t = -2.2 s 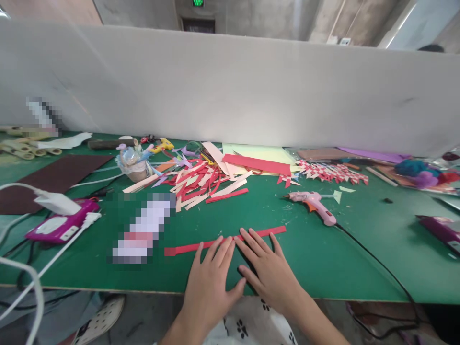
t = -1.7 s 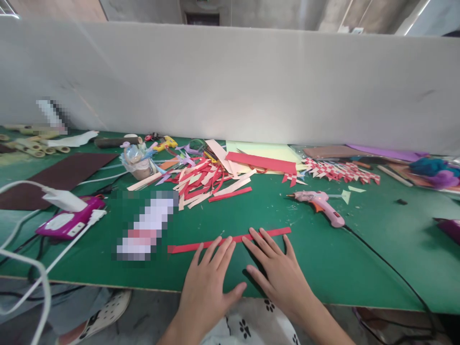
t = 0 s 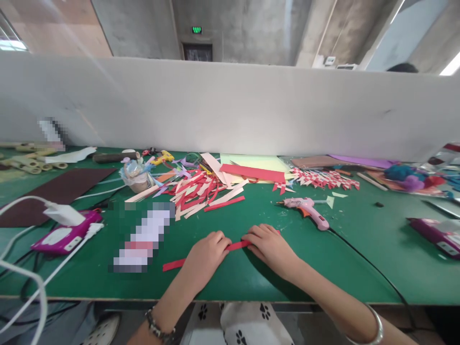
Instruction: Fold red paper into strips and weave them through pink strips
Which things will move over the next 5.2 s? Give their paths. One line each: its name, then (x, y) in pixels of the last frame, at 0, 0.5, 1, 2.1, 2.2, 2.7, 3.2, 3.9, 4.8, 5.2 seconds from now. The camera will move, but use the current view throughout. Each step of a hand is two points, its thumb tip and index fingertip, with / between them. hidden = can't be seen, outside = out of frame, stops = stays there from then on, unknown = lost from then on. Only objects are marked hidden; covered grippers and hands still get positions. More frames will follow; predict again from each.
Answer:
long red paper strip: (226, 249) (218, 251) (214, 253) (234, 254) (232, 249) (242, 250) (219, 246) (205, 256) (232, 260) (236, 260)
left hand: (226, 249)/(230, 248) (244, 251)/(239, 245) (239, 244)/(232, 256) (241, 253)/(231, 268) (235, 249)/(226, 268) (237, 250)/(236, 272) (212, 249)/(210, 270) (227, 249)/(225, 258) (239, 267)/(232, 259) (238, 261)/(226, 285)
right hand: (249, 245)/(242, 242) (248, 239)/(246, 248) (243, 248)/(248, 268) (267, 247)/(272, 259) (268, 242)/(266, 247) (265, 243)/(266, 250) (289, 214)/(287, 223) (239, 252)/(245, 264) (256, 257)/(263, 264) (244, 261)/(245, 266)

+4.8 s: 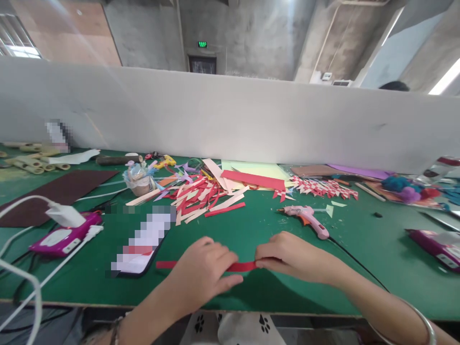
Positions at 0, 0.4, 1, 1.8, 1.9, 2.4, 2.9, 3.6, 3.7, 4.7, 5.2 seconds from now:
long red paper strip: (234, 266) (238, 267) (211, 267) (202, 261) (200, 263) (253, 237) (243, 256) (233, 265) (238, 267) (241, 264) (238, 259)
left hand: (241, 274)/(234, 266) (240, 268)/(227, 293) (206, 268)/(196, 287) (233, 258)/(224, 273) (229, 255)/(221, 269) (153, 214)/(154, 230) (232, 253)/(224, 270) (239, 267)/(233, 295) (239, 270)/(233, 297) (236, 263)/(236, 277) (199, 250)/(198, 264)
right hand: (259, 264)/(265, 272) (246, 269)/(247, 274) (291, 239)/(293, 247) (239, 263)/(244, 278) (241, 262)/(249, 278) (284, 238)/(294, 254) (260, 242)/(264, 253) (245, 266)/(246, 273) (249, 266)/(252, 273) (250, 268)/(254, 282) (264, 259)/(271, 279)

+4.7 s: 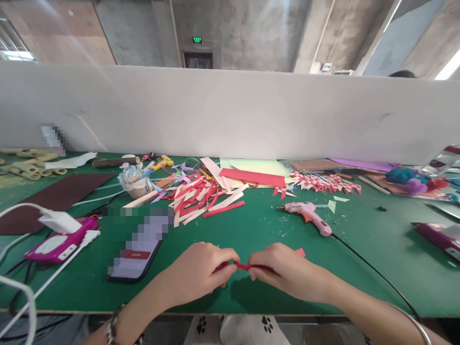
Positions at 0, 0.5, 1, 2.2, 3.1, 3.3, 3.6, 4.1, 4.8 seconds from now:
long red paper strip: (240, 266) (236, 262) (246, 240) (253, 267) (250, 276) (249, 276) (257, 279) (264, 278) (261, 277)
left hand: (234, 266)/(235, 280) (197, 253)/(196, 268) (173, 225)/(177, 218) (249, 219)/(233, 233) (245, 216)/(241, 230) (244, 216)/(239, 229) (243, 217)/(236, 229) (241, 215)/(234, 226) (241, 214)/(241, 228)
right hand: (250, 270)/(253, 285) (264, 261)/(271, 281) (270, 248)/(276, 267) (239, 206)/(244, 211) (241, 207)/(234, 206) (241, 208)/(237, 204) (240, 209)/(241, 207) (242, 206)/(241, 213) (242, 207)/(240, 213)

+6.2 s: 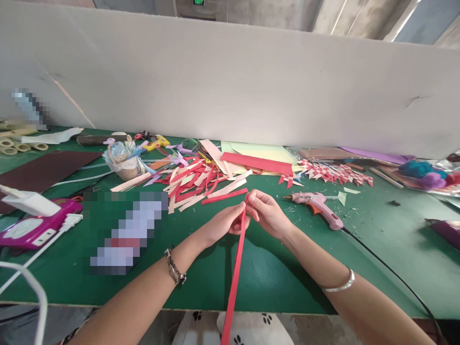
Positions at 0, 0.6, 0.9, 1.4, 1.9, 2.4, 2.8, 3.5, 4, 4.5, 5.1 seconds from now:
long red paper strip: (236, 271) (242, 272) (254, 272) (253, 269) (232, 268) (226, 271) (231, 271) (235, 269) (239, 270) (237, 267) (227, 262)
left hand: (248, 201)/(258, 222) (251, 202)/(249, 222) (251, 203)/(247, 221) (244, 200)/(252, 218) (240, 200)/(235, 215) (241, 198)/(236, 212) (241, 199)/(237, 214) (242, 199)/(238, 216) (240, 198)/(236, 216) (237, 194)/(232, 213) (242, 197)/(242, 220)
right hand: (250, 195)/(252, 205) (244, 196)/(246, 205) (244, 197)/(244, 203) (245, 196)/(244, 203) (242, 199)/(247, 211) (241, 202)/(245, 213) (241, 205)/(245, 215) (247, 196)/(250, 212) (242, 204)/(246, 215) (242, 206)/(246, 215) (244, 195)/(247, 214)

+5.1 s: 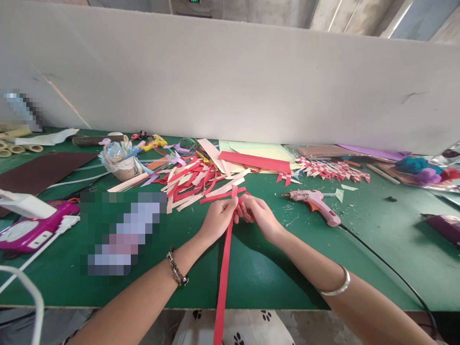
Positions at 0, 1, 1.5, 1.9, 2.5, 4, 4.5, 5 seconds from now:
long red paper strip: (226, 261) (224, 257) (226, 257) (228, 254) (231, 253) (260, 242) (250, 244) (241, 242)
left hand: (240, 196)/(241, 218) (243, 198)/(240, 219) (238, 194)/(236, 213) (242, 197)/(240, 217) (242, 199)/(238, 214) (243, 199)/(239, 215) (239, 199)/(233, 210) (239, 196)/(235, 209)

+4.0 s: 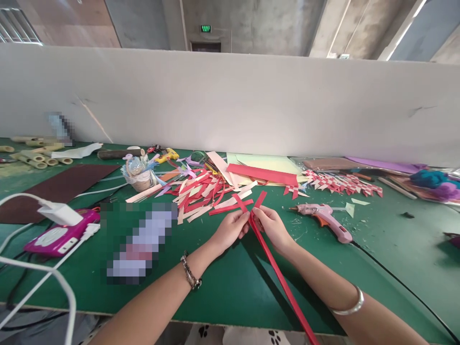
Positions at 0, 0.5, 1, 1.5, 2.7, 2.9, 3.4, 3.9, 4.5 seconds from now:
long red paper strip: (270, 256) (259, 258) (250, 254) (242, 254) (242, 249) (244, 247) (241, 245) (241, 242) (246, 236)
left hand: (251, 211)/(248, 227) (248, 211)/(242, 222) (248, 209)/(244, 221) (248, 209)/(246, 224) (245, 206)/(236, 224) (248, 207)/(243, 226) (245, 206)/(242, 221) (248, 209)/(245, 229) (251, 211)/(248, 228)
right hand: (252, 205)/(258, 220) (245, 212)/(255, 225) (247, 211)/(254, 223) (250, 208)/(253, 222) (245, 212)/(252, 226) (250, 208)/(255, 224) (246, 211)/(253, 224) (246, 211)/(254, 225) (252, 206)/(256, 222)

